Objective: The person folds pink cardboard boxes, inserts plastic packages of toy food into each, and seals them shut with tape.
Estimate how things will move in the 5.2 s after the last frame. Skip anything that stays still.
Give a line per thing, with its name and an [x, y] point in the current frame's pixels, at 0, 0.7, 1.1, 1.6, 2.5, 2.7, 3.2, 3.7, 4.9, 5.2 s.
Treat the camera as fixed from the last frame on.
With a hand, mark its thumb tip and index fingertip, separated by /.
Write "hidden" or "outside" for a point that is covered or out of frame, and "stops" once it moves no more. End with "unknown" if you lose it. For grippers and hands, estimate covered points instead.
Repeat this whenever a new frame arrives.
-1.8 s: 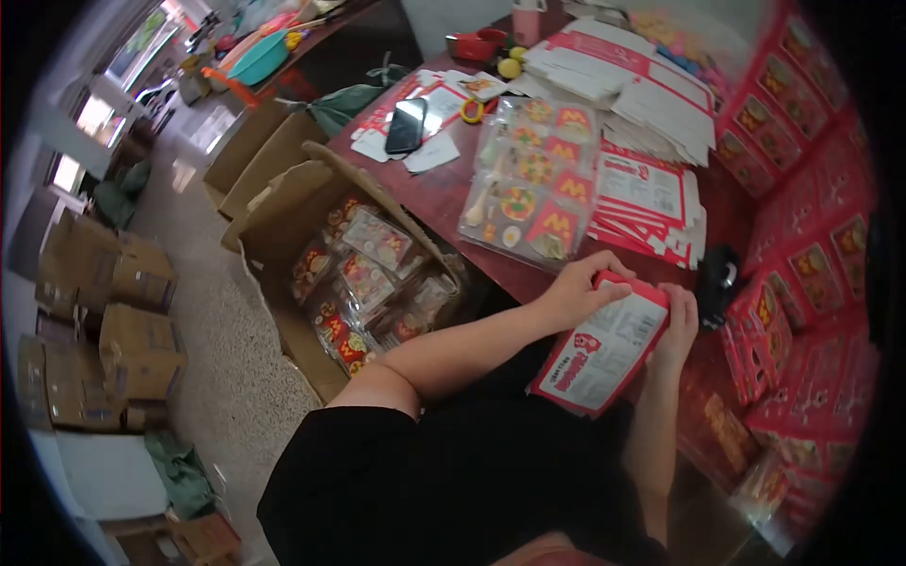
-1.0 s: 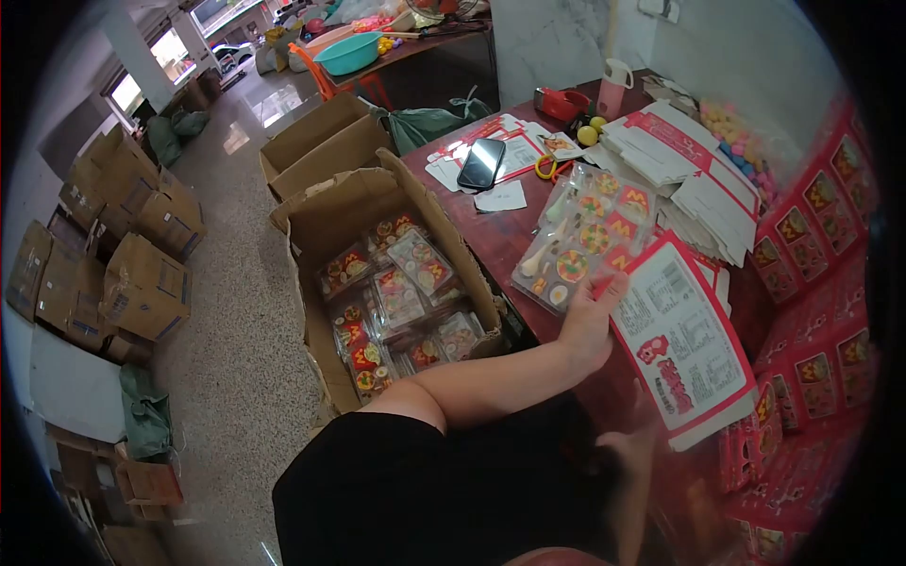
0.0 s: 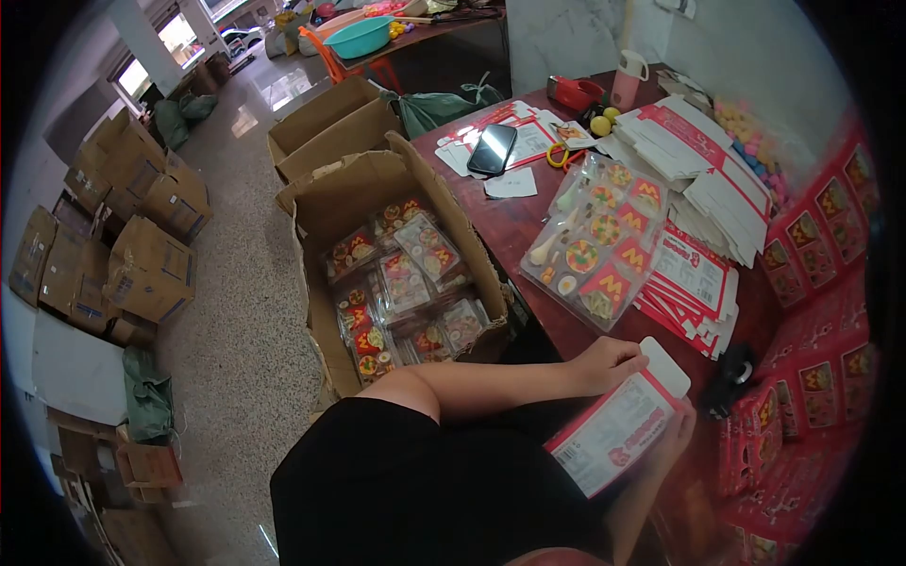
pink cardboard toy box: [619, 426] [619, 432] [618, 432] [620, 394] [628, 402] [632, 412] [633, 412] [657, 354] [659, 366] [670, 354]
left hand: [644, 372]/[640, 367] [661, 375]/[654, 370] [637, 365]/[635, 367] [637, 310]/[636, 318] [678, 367]/[673, 361] [679, 380]/[675, 372] [673, 370]/[670, 362] [625, 300]/[627, 296] [622, 308]/[631, 310] [628, 311]/[634, 311]
right hand: [671, 411]/[680, 400] [683, 404]/[685, 405] [693, 418]/[696, 403] [730, 405]/[727, 405] [686, 422]/[714, 381] [676, 410]/[707, 357] [701, 393]/[694, 375] [732, 407]/[731, 407] [702, 412]/[710, 393] [713, 421]/[723, 412]

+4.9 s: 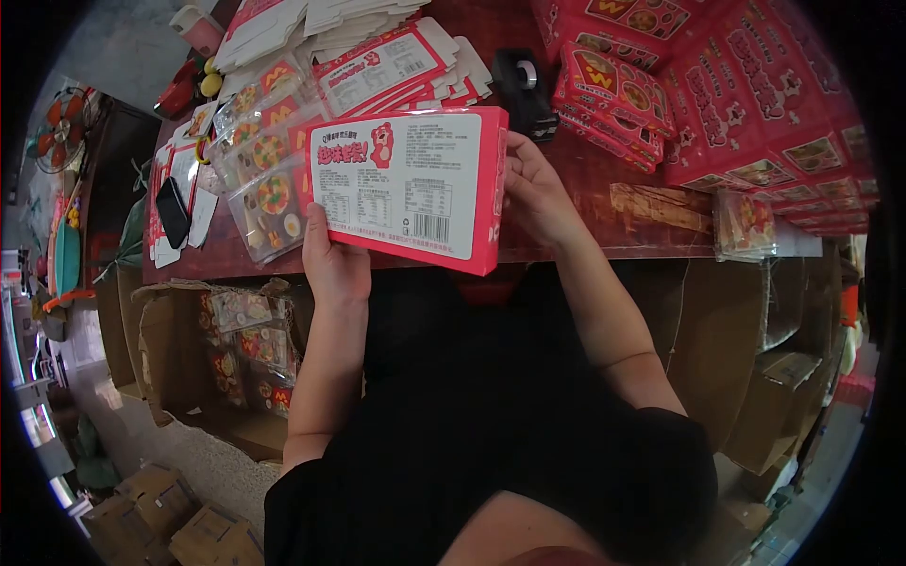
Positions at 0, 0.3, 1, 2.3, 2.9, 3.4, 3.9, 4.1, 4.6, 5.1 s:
pink cardboard toy box: [402, 188] [403, 164] [400, 162] [399, 169] [401, 173] [401, 175] [392, 169] [395, 169] [395, 171] [432, 157]
left hand: [309, 204]/[327, 187] [310, 202]/[325, 186] [312, 215]/[314, 201] [318, 238]/[302, 222] [331, 246]/[304, 230] [324, 238]/[304, 224] [311, 231]/[298, 216] [310, 228]/[301, 216] [308, 231]/[298, 217] [337, 203]/[308, 185]
right hand: [501, 163]/[492, 136] [526, 155]/[528, 134] [500, 177]/[507, 158] [517, 157]/[513, 149] [522, 152]/[523, 151] [516, 155]/[515, 153] [518, 153]/[517, 148] [504, 160]/[506, 153] [517, 153]/[516, 156] [504, 194]/[517, 138]

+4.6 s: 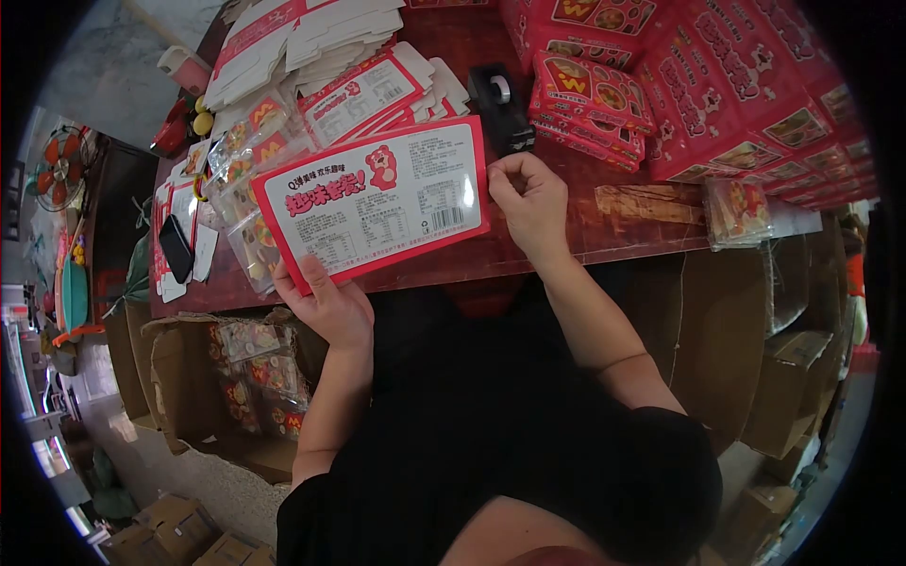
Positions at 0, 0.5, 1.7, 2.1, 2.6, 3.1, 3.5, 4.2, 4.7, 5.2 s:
pink cardboard toy box: [375, 200] [408, 183] [356, 295] stops
left hand: [300, 262]/[291, 249] [326, 234]/[299, 219] [407, 308]/[365, 265] [409, 307]/[372, 265] [408, 306]/[369, 264] [411, 299]/[369, 256] [410, 305]/[374, 264] [416, 301]/[381, 260] [415, 305]/[379, 263] [411, 307]/[375, 262]
right hand: [491, 170]/[491, 172] [476, 212]/[485, 157] [452, 276]/[455, 249] [456, 271]/[457, 256] [461, 267]/[459, 253] [459, 257]/[450, 246] [459, 270]/[462, 249] [463, 261]/[463, 254] stops

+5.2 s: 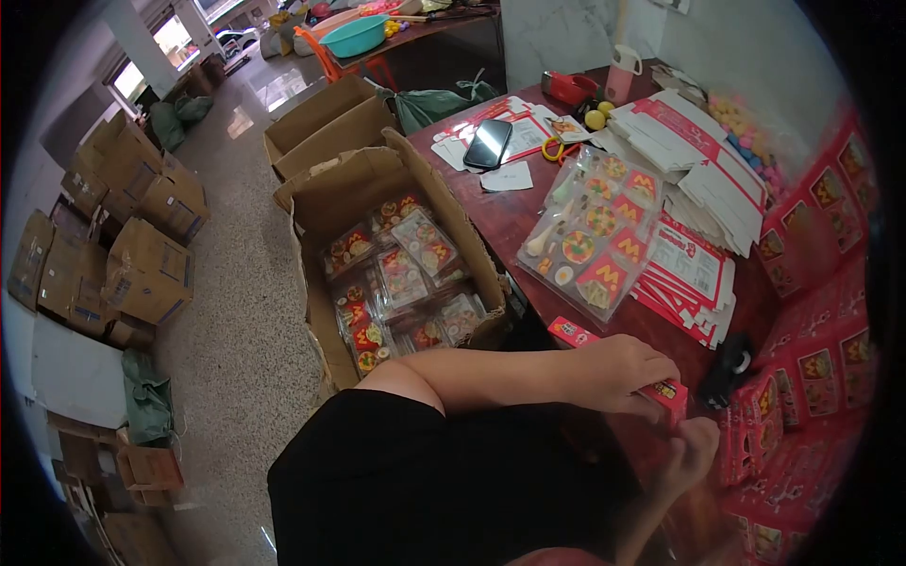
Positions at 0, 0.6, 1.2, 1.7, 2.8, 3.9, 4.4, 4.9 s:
pink cardboard toy box: [626, 372] [626, 374] [628, 384] [613, 383] [606, 387] [594, 386] [594, 385] [601, 390]
left hand: [650, 420]/[670, 383] [641, 424]/[665, 390] [651, 413]/[667, 368] [650, 396]/[658, 354] [650, 401]/[659, 361] [655, 385]/[654, 355] [657, 386]/[656, 357] [666, 384]/[663, 358]
right hand: [671, 432]/[680, 428] [673, 433]/[678, 436] [688, 419]/[688, 426] [671, 418]/[684, 393] [677, 417]/[684, 418] [685, 406]/[684, 406] [671, 402]/[683, 402] [676, 401]/[694, 401]

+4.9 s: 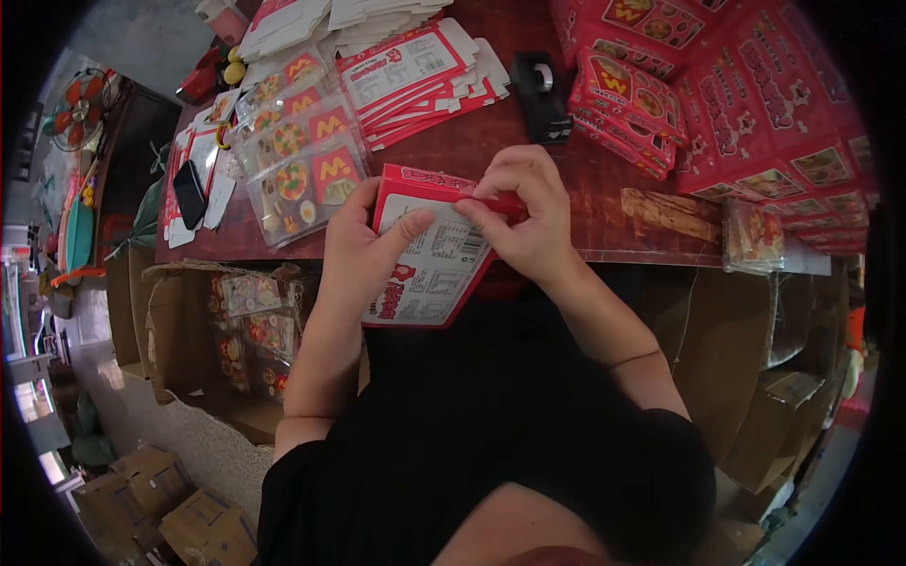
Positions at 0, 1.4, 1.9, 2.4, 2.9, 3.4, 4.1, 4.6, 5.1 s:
pink cardboard toy box: [436, 248] [564, 70] [520, 170] [619, 91] stops
pink cardboard toy box: [402, 67] [402, 67] [402, 67] [402, 67] [390, 66] [421, 205] [395, 230] [403, 284] [350, 250]
clear plastic toy food package: [309, 191] [309, 191] [309, 191] [309, 191] [309, 191] [309, 191] [309, 191] [307, 193] [460, 89]
left hand: [429, 211]/[410, 187] [470, 214]/[443, 163] [471, 210]/[455, 153] [364, 202]/[343, 170] [369, 199]/[331, 161] [361, 228]/[376, 200] [384, 285]/[366, 247] [373, 323]/[370, 285] [354, 277]/[337, 250]
right hand: [466, 206]/[481, 186] [612, 139]/[625, 113] [568, 162]/[554, 148] [570, 95]/[569, 102] [418, 43]/[427, 33] [482, 177]/[478, 152] [418, 159]/[420, 150] [360, 150]/[332, 148] [559, 103]/[571, 60]

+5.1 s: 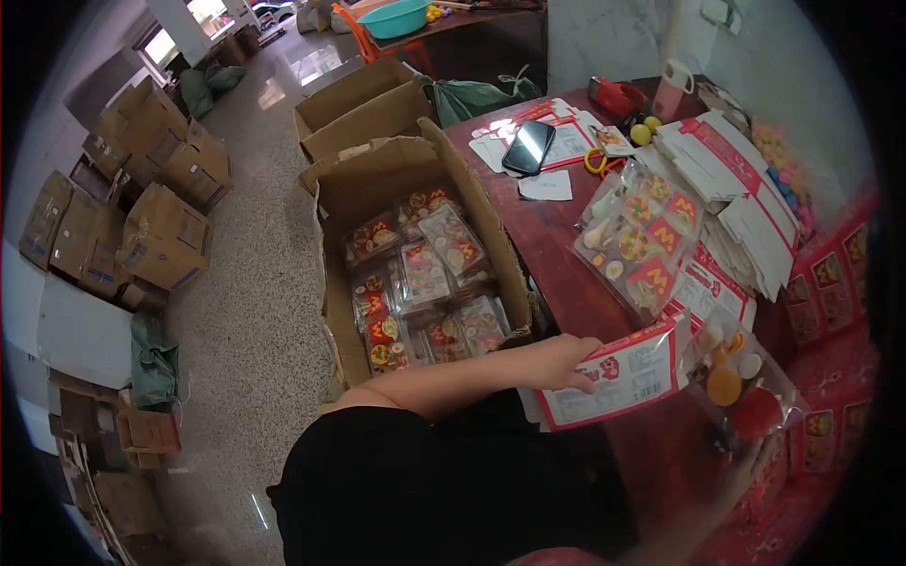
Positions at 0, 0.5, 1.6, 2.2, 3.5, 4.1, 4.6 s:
pink cardboard toy box: [612, 376] [624, 394] [638, 403] [628, 423] [618, 426] [619, 427] [669, 372]
clear plastic toy food package: [742, 385] [753, 386] [754, 394] [744, 406] hidden hidden hidden
left hand: [592, 390]/[599, 359] [604, 405]/[612, 374] [628, 393]/[629, 378] [629, 404]/[629, 389] [670, 374]/[672, 357] [673, 396]/[677, 384] [660, 290]/[656, 293]
right hand: [752, 446]/[778, 435] [753, 457]/[772, 445] [756, 442]/[766, 425] [752, 426]/[764, 406] [691, 394]/[694, 384] [708, 396]/[701, 388] [694, 412]/[694, 386]

